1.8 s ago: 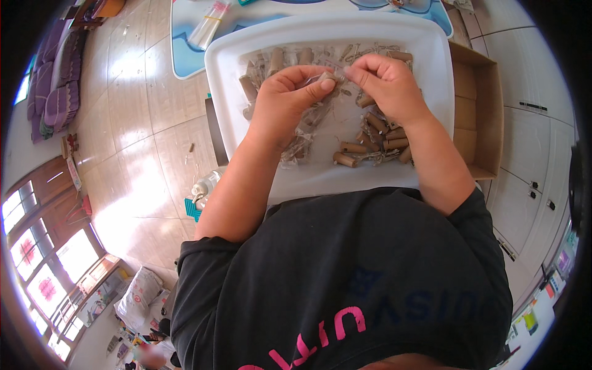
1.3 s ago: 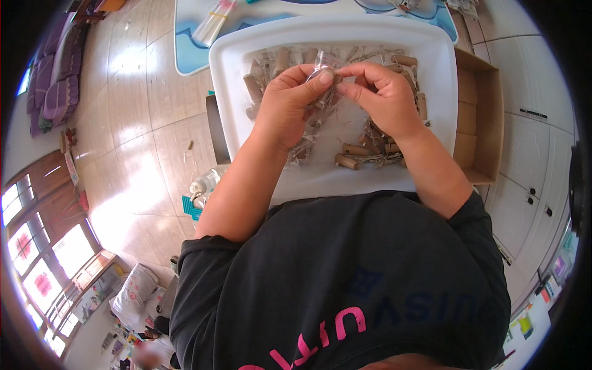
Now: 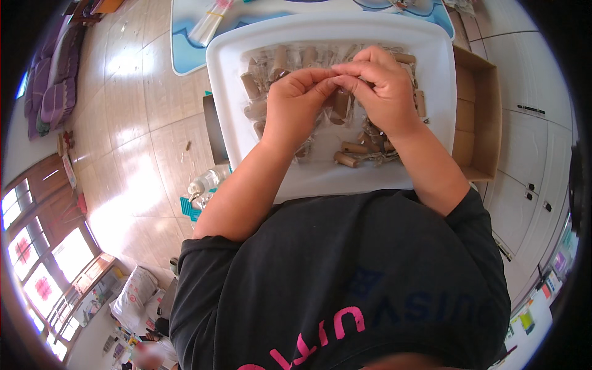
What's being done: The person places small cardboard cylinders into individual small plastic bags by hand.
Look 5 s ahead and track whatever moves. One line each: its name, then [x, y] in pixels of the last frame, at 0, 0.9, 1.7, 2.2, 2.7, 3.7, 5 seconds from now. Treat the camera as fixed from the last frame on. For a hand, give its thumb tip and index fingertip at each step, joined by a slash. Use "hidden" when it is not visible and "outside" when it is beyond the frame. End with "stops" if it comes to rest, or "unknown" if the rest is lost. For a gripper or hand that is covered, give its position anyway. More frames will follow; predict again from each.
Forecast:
brown cardboard cylinder with string: [339, 105] [335, 97] [330, 92] hidden hidden hidden hidden
small clear plastic bag: [339, 105] [338, 95] [334, 91] hidden hidden hidden hidden
brown cardboard cylinder with string: hidden hidden hidden [378, 96] [322, 49] [304, 57] [332, 63]
left hand: [333, 80]/[335, 74] [319, 74]/[320, 69] [311, 76]/[307, 55] [368, 94]/[362, 82] [328, 58]/[331, 48] [312, 53]/[304, 49] [342, 66]/[337, 55]
right hand: [342, 77]/[342, 70] [353, 72]/[349, 72] [343, 74]/[342, 73] [429, 26]/[414, 29] [368, 49]/[361, 50] [385, 48]/[376, 48] [360, 72]/[358, 66]

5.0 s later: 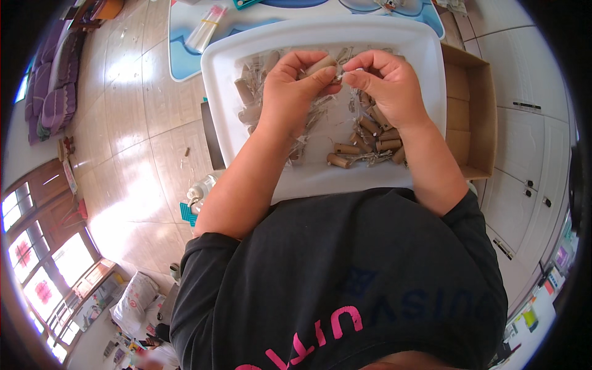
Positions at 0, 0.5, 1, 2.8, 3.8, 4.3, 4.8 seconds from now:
brown cardboard cylinder with string: [320, 66] [341, 71] [352, 58] [331, 82] [326, 78] [314, 86] [312, 95]
left hand: [330, 68]/[326, 58] [324, 68]/[336, 61] [188, 33]/[172, 40] [325, 97]/[323, 90] [323, 91]/[323, 82] [319, 83]/[324, 79] [319, 84]/[318, 67]
right hand: [347, 73]/[345, 68] [337, 83]/[337, 63] [350, 64]/[353, 51] [337, 82]/[333, 75] [342, 75]/[344, 68] [337, 83]/[331, 79] [346, 68]/[349, 73]

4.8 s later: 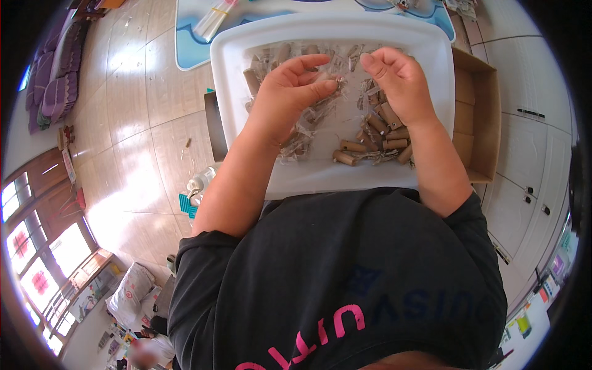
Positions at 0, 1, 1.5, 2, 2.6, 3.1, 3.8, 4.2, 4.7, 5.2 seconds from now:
brown cardboard cylinder with string: [321, 90] [321, 96] [337, 102] [328, 94] [330, 94] [320, 88] [309, 95] [309, 95] hidden hidden
small clear plastic bag: [324, 92] [324, 97] [340, 102] [330, 94] [335, 91] [325, 89] [312, 99] [312, 99] hidden hidden
left hand: [331, 79]/[330, 63] [322, 73]/[326, 65] [336, 77]/[340, 73] [326, 70]/[329, 67] [310, 70]/[318, 64] [297, 72]/[306, 66] [272, 48]/[273, 40] [275, 49]/[276, 40] [309, 59]/[294, 36] [317, 90]/[321, 64]
right hand: [359, 64]/[361, 70] [343, 87]/[338, 79] [342, 72]/[344, 63] [409, 37]/[402, 38] [353, 69]/[347, 67] [337, 78]/[337, 76] [344, 111]/[350, 110] [342, 134]/[349, 131] [348, 106]/[352, 102] [431, 122]/[433, 122]

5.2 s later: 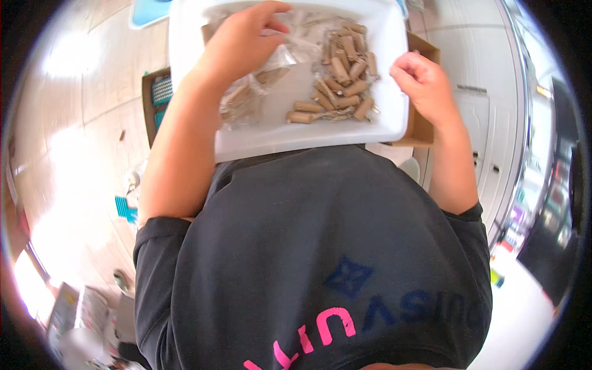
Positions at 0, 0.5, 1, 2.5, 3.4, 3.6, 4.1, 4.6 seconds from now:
brown cardboard cylinder with string: hidden hidden hidden [311, 41] [330, 32] [335, 27] [345, 18] [356, 12]
left hand: [285, 36]/[289, 15] [265, 25]/outside [264, 11]/outside [317, 45]/[319, 40] [274, 17]/[257, 12] [285, 14]/[274, 8] [283, 11]/[277, 12] [290, 18]/[281, 22]
right hand: [392, 73]/[392, 75] [423, 204]/[421, 208] [464, 158]/[468, 153] [367, 19]/[355, 26] [342, 35]/[338, 27] [349, 34]/[340, 29] [352, 29]/[352, 17] [362, 28]/[369, 12]

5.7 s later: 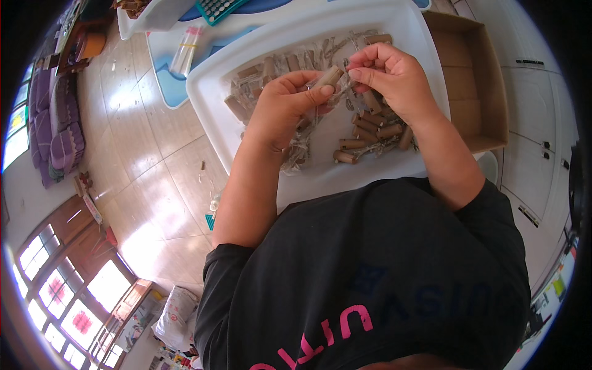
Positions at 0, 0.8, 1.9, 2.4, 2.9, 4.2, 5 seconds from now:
brown cardboard cylinder with string: [326, 80] [324, 81] [320, 94] [329, 83] [322, 83] [329, 99] [341, 105]
small clear plastic bag: [316, 98] [319, 94] [322, 98] [331, 90] [320, 91] [331, 98] [344, 103]
left hand: [328, 89]/[329, 78] [327, 84]/[323, 71] [323, 82]/[326, 78] [319, 78]/[327, 76] [320, 86]/[322, 74] [325, 78]/[327, 72] [340, 88]/[342, 78]
right hand: [353, 69]/[352, 62] [347, 81]/[348, 74] [343, 89]/[338, 73] [344, 77]/[344, 73] [362, 74]/[362, 68] [350, 80]/[345, 70] [368, 50]/[367, 53]

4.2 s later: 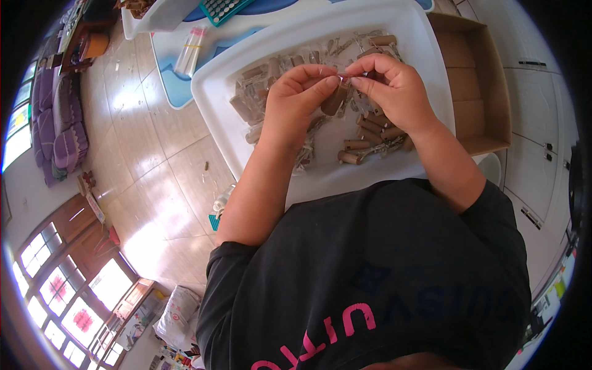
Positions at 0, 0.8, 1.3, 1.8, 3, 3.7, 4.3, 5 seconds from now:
brown cardboard cylinder with string: [334, 100] [346, 106] [335, 97] [334, 99] hidden hidden hidden hidden
small clear plastic bag: [337, 99] [349, 104] [339, 95] [341, 96] hidden hidden hidden hidden
brown cardboard cylinder with string: hidden hidden hidden hidden [379, 95] [325, 51] [357, 99] [355, 107]
left hand: [330, 79]/[332, 73] [346, 88]/[348, 79] [318, 75]/[322, 68] [311, 81]/[321, 77] [363, 86]/[358, 78] [326, 59]/[334, 49] [341, 80]/[344, 74] [339, 78]/[339, 72]
right hand: [355, 81]/[350, 71] [374, 52]/[372, 54] [353, 71]/[348, 69] [359, 68]/[352, 69] [396, 36]/[382, 35] [340, 103]/[334, 86] [351, 77]/[351, 76] [382, 46]/[381, 45]

